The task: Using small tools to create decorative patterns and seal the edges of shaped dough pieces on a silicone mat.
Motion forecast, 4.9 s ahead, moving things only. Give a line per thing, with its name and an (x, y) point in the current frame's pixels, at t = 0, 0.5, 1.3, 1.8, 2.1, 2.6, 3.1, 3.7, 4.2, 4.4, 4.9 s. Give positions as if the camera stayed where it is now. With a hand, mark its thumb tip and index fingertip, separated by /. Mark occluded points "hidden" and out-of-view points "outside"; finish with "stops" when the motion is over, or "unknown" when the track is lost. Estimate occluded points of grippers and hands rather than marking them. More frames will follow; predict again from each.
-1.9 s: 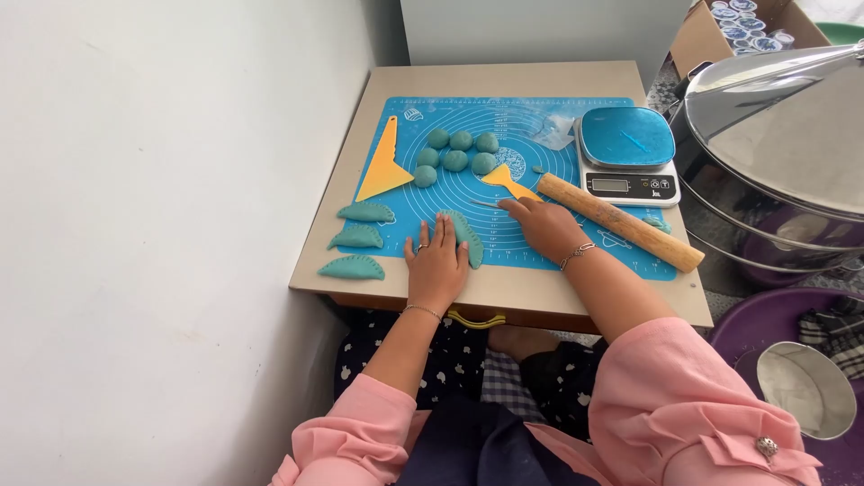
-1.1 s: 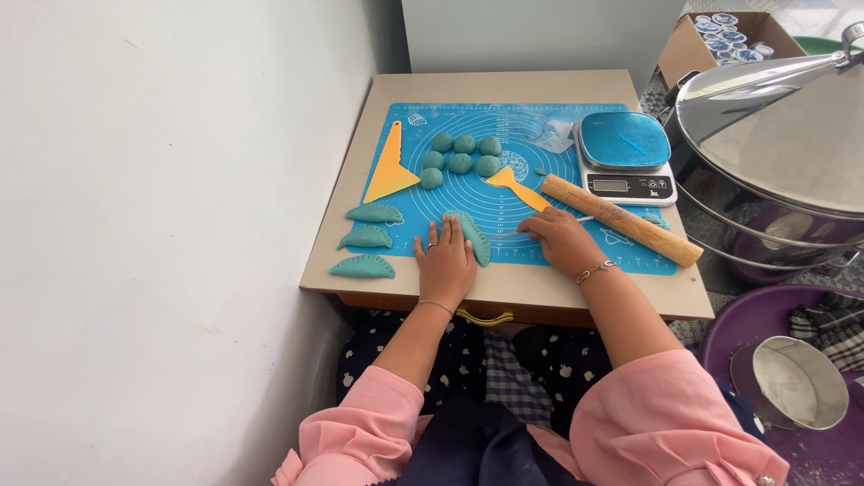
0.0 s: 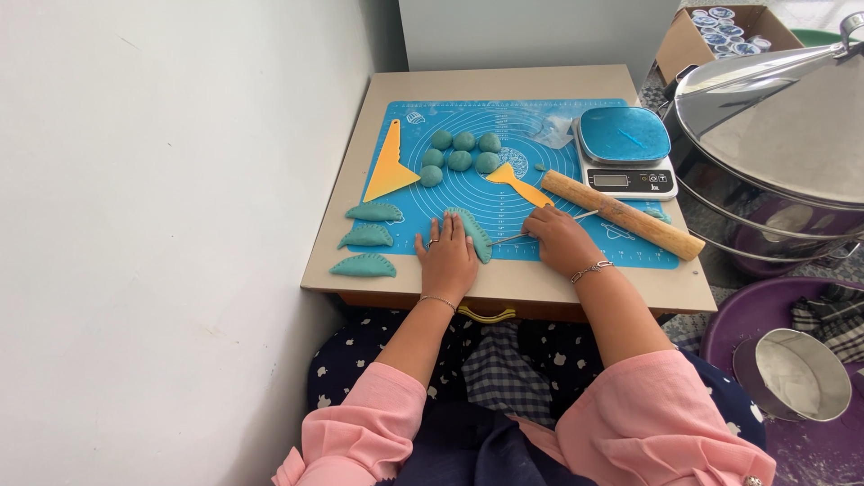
thin metal sculpting tool: (529, 234) (530, 230) (531, 217) (523, 214) (523, 213) (539, 228) (534, 244) stops
right hand: (535, 230)/(521, 232) (541, 227)/(525, 227) (540, 218)/(525, 218) (535, 212)/(520, 214) (533, 213)/(518, 216) (561, 236)/(535, 229) (549, 248)/(527, 241) stops

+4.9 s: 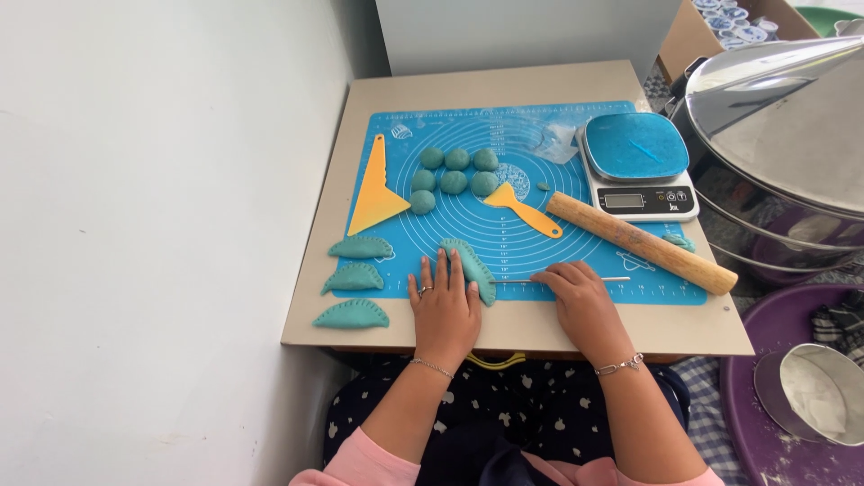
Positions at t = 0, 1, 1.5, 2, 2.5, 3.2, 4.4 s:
thin metal sculpting tool: (543, 279) (539, 281) (543, 283) (545, 293) (547, 294) (550, 293) (557, 300)
right hand: (558, 286)/(536, 278) (559, 288)/(535, 280) (559, 288)/(533, 285) (563, 298)/(536, 292) (559, 297)/(535, 293) (560, 299)/(533, 294) (569, 306)/(541, 300)

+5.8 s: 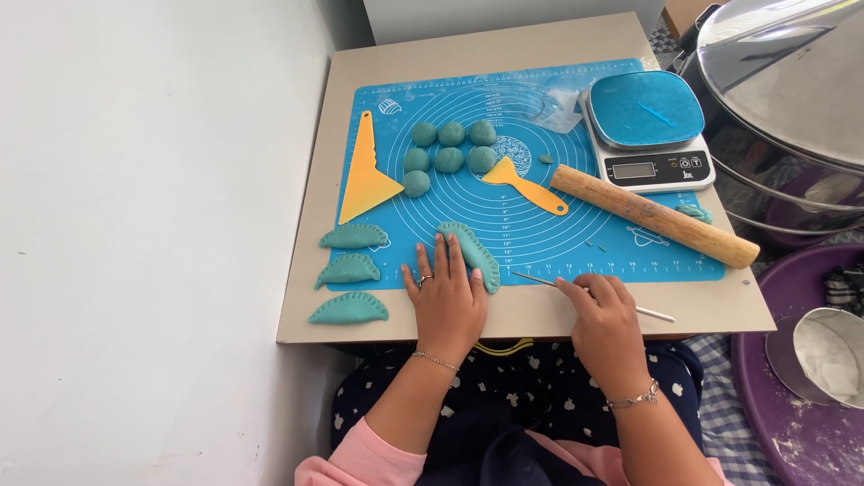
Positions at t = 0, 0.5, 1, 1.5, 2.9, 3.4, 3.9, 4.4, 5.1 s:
thin metal sculpting tool: (572, 289) (560, 279) (563, 281) (560, 280) (569, 278) (545, 128) (563, 140) (561, 143) (553, 193)
teal crimped dough dumpling: (478, 254) (478, 254) (478, 254) (478, 254) (478, 254) (478, 254) (478, 246) (505, 241) (510, 266)
left hand: (475, 272)/(452, 238) (473, 271)/(453, 236) (476, 271)/(453, 237) (476, 272)/(453, 237) (475, 271)/(442, 247) (480, 268)/(451, 242) (477, 249)/(441, 194) (505, 239)/(502, 175) (507, 242)/(516, 218)
right hand: (591, 299)/(561, 285) (569, 283)/(540, 282) (573, 285)/(544, 284) (573, 285)/(542, 285) (590, 286)/(557, 273) (565, 133)/(535, 121) (580, 147)/(557, 134) (575, 148)/(554, 138) (552, 190)/(545, 191)

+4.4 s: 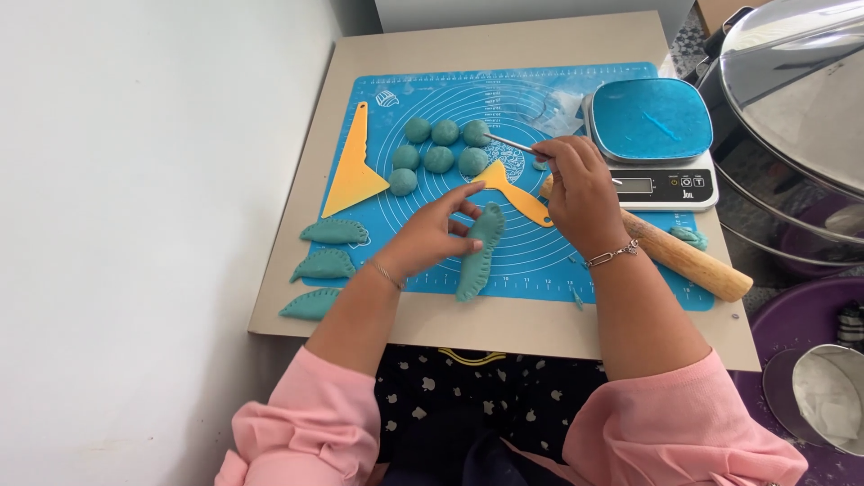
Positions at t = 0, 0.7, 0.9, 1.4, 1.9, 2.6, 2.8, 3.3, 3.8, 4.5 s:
thin metal sculpting tool: (543, 155) (532, 207) (516, 234) (504, 253) (523, 215) (528, 228) (530, 214) (509, 233) (511, 217) (512, 174)
teal crimped dough dumpling: (481, 251) (482, 278) (482, 278) (481, 282) (489, 254) (487, 262) (484, 261) (478, 264) (485, 255) (491, 254)
left hand: (479, 250)/(482, 183) (480, 253)/(493, 229) (464, 246)/(467, 246) (483, 279)/(473, 268) (481, 274)/(487, 234) (471, 269)/(473, 256) (471, 258)/(467, 249) (512, 317)/(465, 273) (500, 277)/(464, 238) (478, 263)/(492, 234)
right hand: (557, 161)/(535, 150) (531, 204)/(524, 204) (508, 236)/(500, 238) (503, 268)/(491, 253) (501, 231)/(498, 224) (505, 246)/(503, 244) (511, 231)/(510, 232) (496, 242)/(496, 239) (506, 218)/(500, 214) (518, 185)/(510, 173)

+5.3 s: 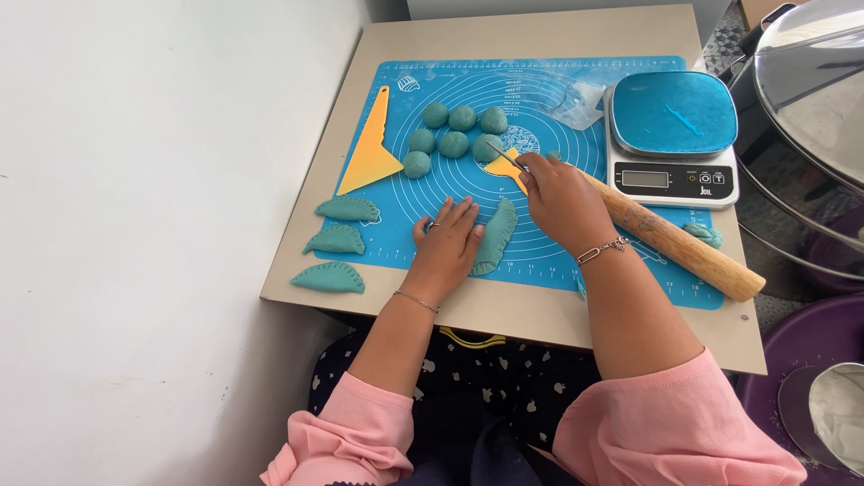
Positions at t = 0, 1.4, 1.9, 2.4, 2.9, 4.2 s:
teal crimped dough dumpling: (495, 238) (450, 227) stops
left hand: (480, 225)/(478, 209) (451, 254)/(458, 222) (457, 255)/(460, 222) (450, 251)/(461, 216) (464, 256)/(468, 218) (452, 249)/(466, 221)

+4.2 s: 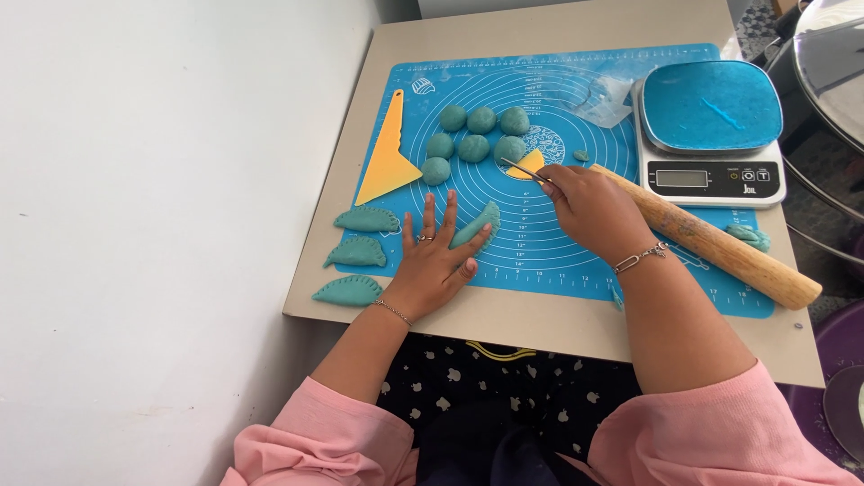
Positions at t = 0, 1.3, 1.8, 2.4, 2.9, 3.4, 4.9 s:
thin metal sculpting tool: (541, 180) (541, 181) (548, 153) (529, 206) (509, 241) (509, 233) (550, 197)
left hand: (478, 259)/(491, 229) (487, 271)/(494, 234) (454, 246)/(455, 206) (465, 258)/(454, 223) (459, 273)/(450, 233) (453, 271)/(443, 239) (471, 286)/(468, 264)
right hand: (551, 185)/(538, 177) (550, 187)/(539, 179) (558, 166)/(549, 153) (540, 216)/(533, 208) (523, 228)/(473, 215) (523, 221)/(482, 207) (558, 208)/(552, 183)

